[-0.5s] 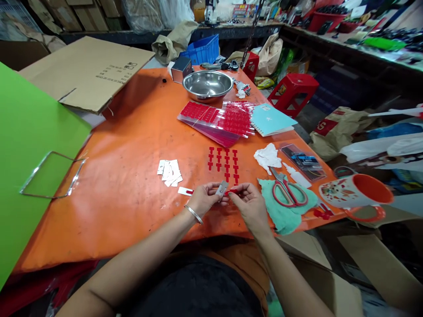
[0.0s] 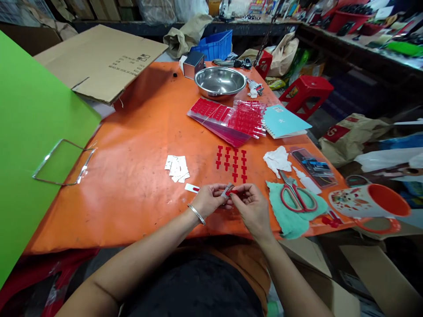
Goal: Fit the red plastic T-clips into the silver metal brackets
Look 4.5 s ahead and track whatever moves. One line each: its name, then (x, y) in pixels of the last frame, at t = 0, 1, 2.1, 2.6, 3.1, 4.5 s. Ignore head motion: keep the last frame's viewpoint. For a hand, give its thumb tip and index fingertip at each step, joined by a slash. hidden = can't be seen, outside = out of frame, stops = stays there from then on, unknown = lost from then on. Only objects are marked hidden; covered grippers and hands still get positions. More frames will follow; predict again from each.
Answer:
silver metal bracket: (227, 190) (229, 191) (232, 196) (217, 206) (195, 189) (190, 189)
red plastic T-clip: (233, 191) (233, 192) (236, 193) (220, 204) (200, 191) (196, 192)
red plastic T-clip: hidden hidden hidden (245, 189) (245, 189) (258, 187)
left hand: (233, 199)/(233, 189) (238, 197)/(236, 190) (239, 198)/(241, 196) (220, 207)/(223, 206) (197, 187)/(199, 182) (229, 190)/(230, 181)
right hand: (231, 192)/(236, 191) (232, 193)/(236, 192) (236, 190)/(245, 189) (223, 203)/(221, 206) (254, 190)/(253, 190) (260, 186)/(266, 185)

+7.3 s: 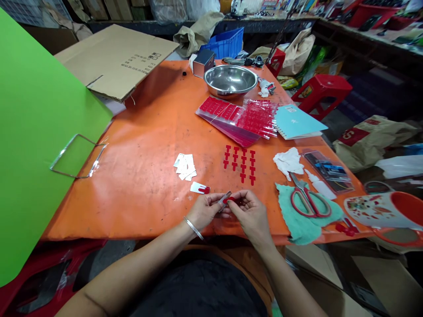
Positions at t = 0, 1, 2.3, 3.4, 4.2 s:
silver metal bracket: (225, 199) (227, 196) (228, 199) (202, 187) (196, 187)
red plastic T-clip: (229, 200) (228, 198) (231, 194) (206, 189) hidden
left hand: (231, 204)/(234, 197) (232, 199)/(233, 197) (233, 199)/(236, 197) (203, 188)/(206, 182) (240, 189)/(239, 172)
right hand: (228, 199)/(233, 199) (231, 197)/(232, 198) (233, 194)/(243, 193) (247, 181)/(245, 182) (244, 175)/(242, 178)

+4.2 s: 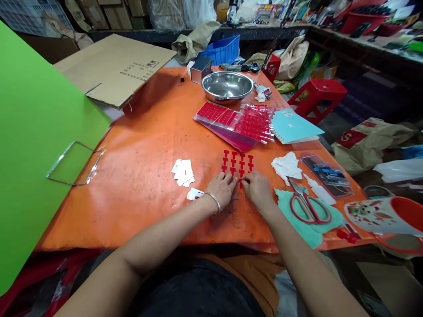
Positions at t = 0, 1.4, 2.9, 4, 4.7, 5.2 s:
silver metal bracket: hidden (169, 177) (182, 205) (210, 200) stops
red plastic T-clip: (241, 182) (229, 200) (182, 192) (215, 202) stops
left hand: (238, 195)/(237, 178) (163, 177)/(164, 177) (177, 207)/(180, 206) (214, 208)/(214, 198) stops
right hand: (242, 180)/(240, 183) (230, 199)/(238, 199) (195, 212)/(183, 198) (212, 202)/(219, 201) stops

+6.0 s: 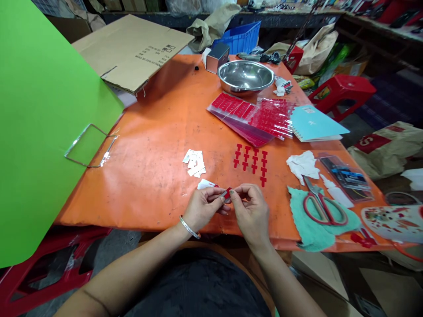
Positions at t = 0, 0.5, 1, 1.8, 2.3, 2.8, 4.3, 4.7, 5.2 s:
silver metal bracket: (225, 195) (226, 196) (225, 205) (212, 191) (206, 184) stops
red plastic T-clip: (228, 193) (229, 192) (229, 202) (220, 187) (216, 188) stops
silver metal bracket: hidden hidden hidden hidden hidden hidden (218, 188) (229, 195) (230, 196)
red plastic T-clip: (263, 180) (263, 180) (263, 180) (263, 180) (264, 180) (271, 183) (238, 197) (233, 199) (234, 199)
left hand: (232, 198)/(232, 194) (231, 199)/(232, 195) (231, 208)/(232, 207) (221, 188)/(220, 186) (264, 198)/(258, 178) (263, 202)/(259, 176) (220, 189)/(215, 188) (236, 200)/(234, 193) (238, 201)/(237, 194)
right hand: (233, 191)/(235, 194) (232, 191)/(235, 194) (230, 199)/(228, 205) (269, 179)/(266, 179) (267, 178)/(263, 179) (277, 179)/(276, 181) (235, 196)/(241, 197) (232, 197)/(236, 198) (233, 198)/(235, 199)

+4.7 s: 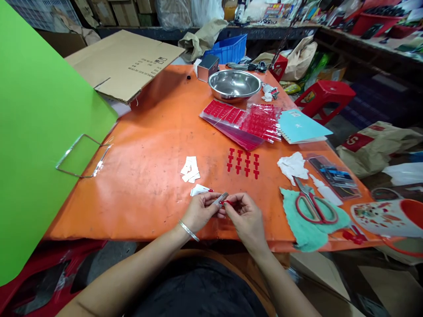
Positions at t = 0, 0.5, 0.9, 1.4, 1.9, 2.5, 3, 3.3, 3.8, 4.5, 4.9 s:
silver metal bracket: (222, 199) (223, 200) (224, 199) (226, 198) (226, 201) (228, 201) (228, 202) (228, 202) (228, 208) (200, 194) (200, 196)
red plastic T-clip: (225, 203) (226, 203) (226, 204) (225, 201) (227, 202) (231, 200) (231, 201) (231, 198) (230, 204) (207, 196) (207, 198)
left hand: (228, 204)/(227, 197) (231, 205)/(230, 198) (231, 205)/(231, 198) (228, 201)/(230, 197) (228, 202)/(228, 199) (231, 204)/(232, 200) (232, 206)/(233, 202) (231, 204)/(231, 200) (234, 206)/(234, 203) (197, 195)/(202, 192) (200, 199)/(200, 191)
right hand: (225, 201)/(229, 202) (226, 202)/(228, 203) (226, 204)/(228, 203) (230, 206)/(228, 202) (240, 198)/(242, 197) (234, 201)/(236, 205) (235, 201)/(237, 206) (233, 199)/(244, 195) (236, 197)/(231, 206) (245, 193)/(242, 196) (250, 191)/(247, 194)

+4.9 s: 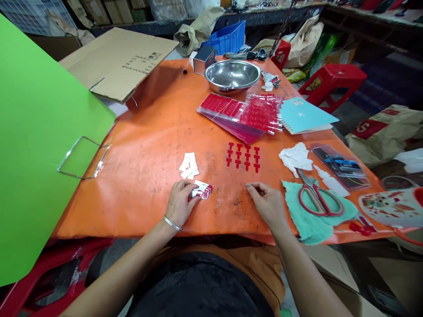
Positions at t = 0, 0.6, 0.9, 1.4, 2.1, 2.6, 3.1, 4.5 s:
silver metal bracket: hidden hidden hidden hidden hidden (179, 165) (174, 182) (231, 205)
red plastic T-clip: (238, 163) (238, 163) (238, 163) (237, 161) (245, 188) (235, 195) (230, 193) (237, 207)
left hand: (199, 195)/(199, 187) (234, 175)/(234, 171) (237, 175)/(233, 164) (238, 175)/(233, 163) (191, 160)/(190, 154) (177, 163)/(178, 160) (171, 182)/(175, 183) (242, 215)/(239, 202)
right hand: (249, 185)/(246, 188) (247, 165)/(243, 166) (241, 161)/(238, 162) (240, 159)/(238, 163) (245, 185)/(251, 186) (236, 193)/(239, 187) (236, 193)/(235, 192) (235, 205)/(237, 205)

